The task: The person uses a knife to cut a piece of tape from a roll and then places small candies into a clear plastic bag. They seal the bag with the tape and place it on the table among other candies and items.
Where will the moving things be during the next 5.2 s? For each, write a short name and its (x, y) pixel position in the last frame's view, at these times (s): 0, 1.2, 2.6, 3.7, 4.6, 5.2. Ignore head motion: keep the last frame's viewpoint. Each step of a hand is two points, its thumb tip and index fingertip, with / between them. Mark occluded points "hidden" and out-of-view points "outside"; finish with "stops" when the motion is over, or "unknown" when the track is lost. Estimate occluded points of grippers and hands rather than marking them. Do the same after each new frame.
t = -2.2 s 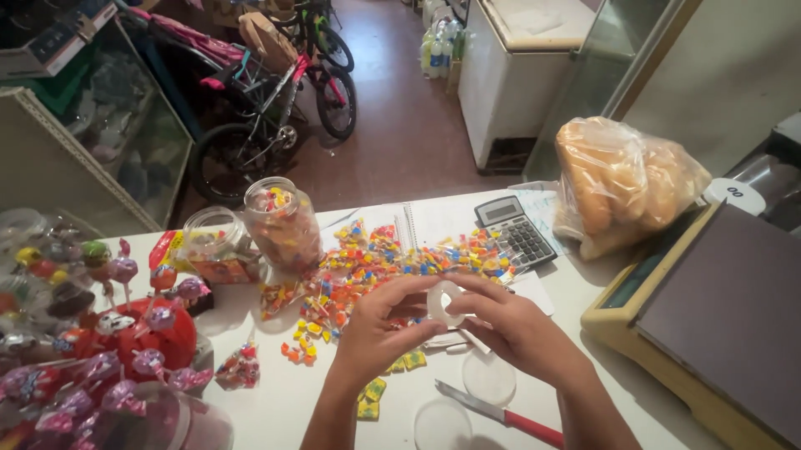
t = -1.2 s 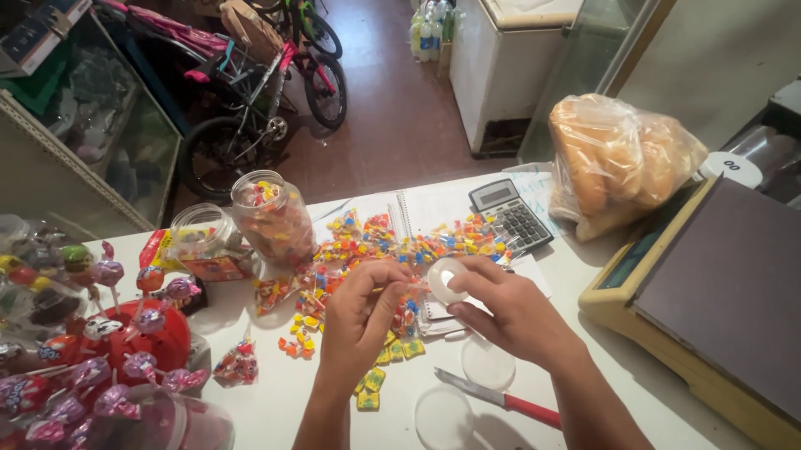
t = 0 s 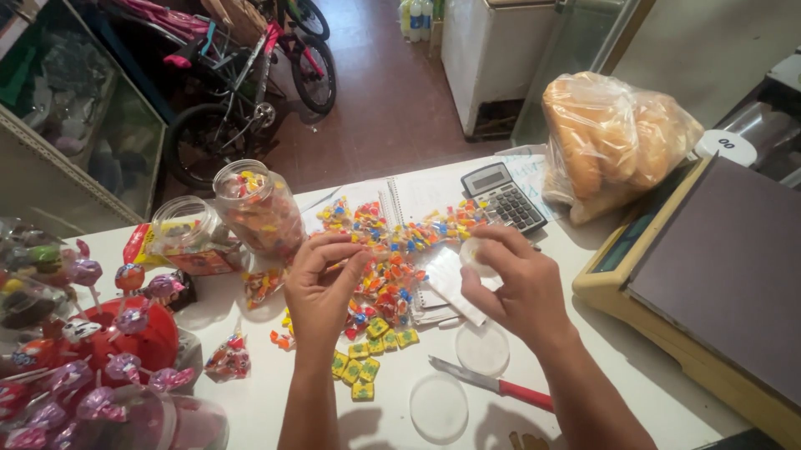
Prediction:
roll of clear tape: (477, 256) (487, 255) (428, 263) (390, 242) (426, 254) (447, 262)
red-handled knife: (494, 384) (494, 384) (494, 384) (491, 308) (454, 304) (432, 297)
left hand: (369, 254)/(360, 249) (383, 264)/(377, 255) (421, 307)/(429, 285) (390, 284)/(394, 254) (408, 296)/(413, 265) (434, 306)/(436, 274)
right hand: (461, 270)/(477, 266) (478, 275)/(489, 270) (461, 302)/(457, 249) (507, 323)/(517, 331) (467, 313)/(465, 307) (450, 310)/(451, 317)

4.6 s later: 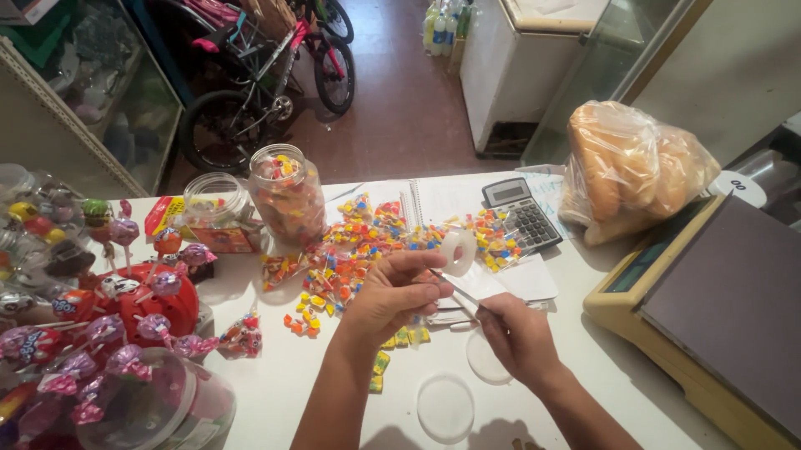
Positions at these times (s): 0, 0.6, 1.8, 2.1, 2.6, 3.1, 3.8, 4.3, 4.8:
roll of clear tape: (458, 251) (478, 261) hidden hidden hidden hidden hidden (398, 310) (429, 336)
red-handled knife: (477, 304) (460, 293) (468, 311) (456, 326) (452, 337) (467, 331) (462, 344) (491, 352) (517, 359)
left hand: (437, 290)/(444, 261) (461, 302)/(465, 272) (464, 321)/(476, 315) (449, 337)/(460, 328) (442, 351)/(454, 333) (456, 340)/(461, 322) (451, 354)/(448, 353) (392, 330)/(382, 332) (408, 336)/(409, 340)
right hand: (485, 316)/(484, 309) (472, 309)/(472, 316) (478, 328)/(477, 341) (462, 340)/(465, 353) (464, 350)/(466, 364) (477, 347)/(479, 359) (469, 357)/(471, 372) (603, 308)/(602, 317) (503, 374)/(501, 340)

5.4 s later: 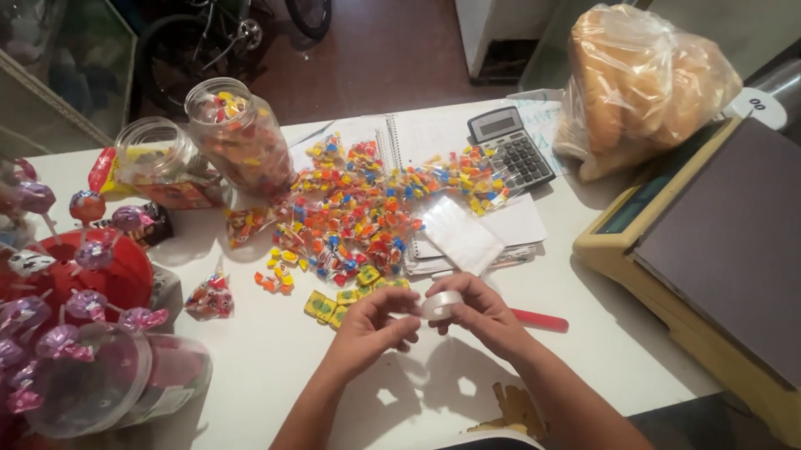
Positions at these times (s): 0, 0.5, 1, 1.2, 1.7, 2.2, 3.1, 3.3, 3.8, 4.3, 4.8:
roll of clear tape: (442, 305) (456, 299) (505, 261) (515, 267) (542, 282) stops
small clear bag of candies: hidden hidden hidden hidden hidden (383, 243) (388, 275) (389, 281) (394, 280) (391, 289) (403, 256)
strip of clear tape: hidden (409, 326) (369, 332) hidden hidden hidden hidden hidden hidden hidden hidden
left hand: (417, 322)/(417, 300) (410, 319)/(408, 317) (363, 299)/(362, 293) (352, 286)/(350, 280) (355, 242)/(347, 228) (359, 235)/(363, 224) (400, 277)/(405, 240) (395, 263)/(398, 245) (393, 261)/(397, 252) (403, 282)/(406, 260) (376, 244)/(378, 222)
right hand: (453, 306)/(443, 304) (464, 303)/(459, 304) (502, 271)/(507, 272) (525, 270)/(544, 269) (441, 260)/(443, 225) (400, 250)/(388, 230) (395, 274)/(391, 279) (397, 278)/(383, 266) (406, 272)/(390, 239) (399, 287)/(392, 285) (416, 251)/(409, 245)

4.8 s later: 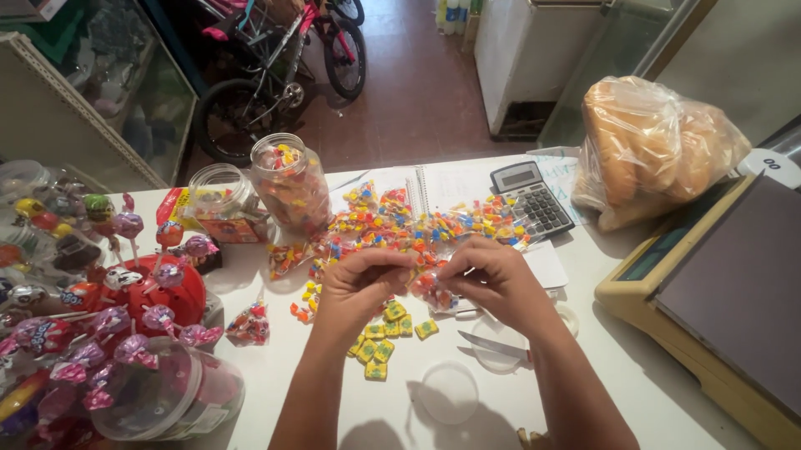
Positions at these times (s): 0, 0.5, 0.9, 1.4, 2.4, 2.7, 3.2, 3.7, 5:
small clear bag of candies: (433, 289) (422, 295) (426, 281) (424, 281) (429, 279) (430, 288) (422, 281) (422, 303) (398, 268)
left hand: (409, 276)/(411, 257) (414, 270)/(413, 244) (436, 273)/(436, 255) (424, 267)/(426, 257) (431, 275)/(436, 256) (423, 279)/(429, 258) (404, 276)/(417, 270) (396, 286)/(402, 287) (393, 274)/(386, 275)
right hand: (445, 285)/(439, 279) (433, 285)/(430, 276) (431, 253)/(430, 245) (429, 255)/(426, 247) (430, 270)/(440, 242) (436, 283)/(422, 261) (443, 292)/(426, 274) (435, 289)/(415, 260) (420, 308)/(428, 314)

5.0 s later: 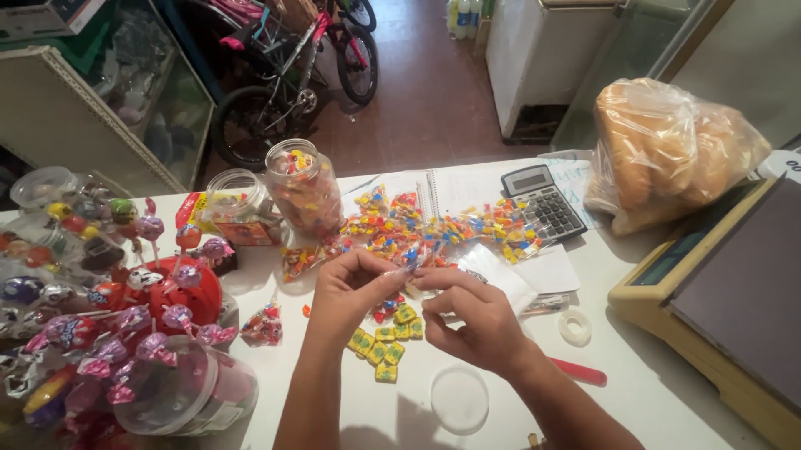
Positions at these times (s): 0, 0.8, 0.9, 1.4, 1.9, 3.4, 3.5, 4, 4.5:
small clear bag of candies: (407, 270) (429, 259) (437, 266) (440, 263) (470, 329) (434, 312) (430, 299) (421, 277) hidden
left hand: (403, 277)/(396, 277) (400, 264)/(397, 265) (409, 268)/(405, 270) (404, 268)/(401, 267) (438, 321)/(435, 324) (419, 282)/(418, 285) (415, 277)/(414, 281) (416, 287)/(415, 288) (430, 311)/(433, 298)
right hand: (429, 310)/(436, 316) (414, 277)/(409, 288) (414, 281)/(412, 290) (433, 320)/(400, 307) (435, 313)/(426, 298) (430, 299)/(431, 288) (419, 305)/(422, 284) (423, 291)/(422, 279) (430, 309)/(446, 283)

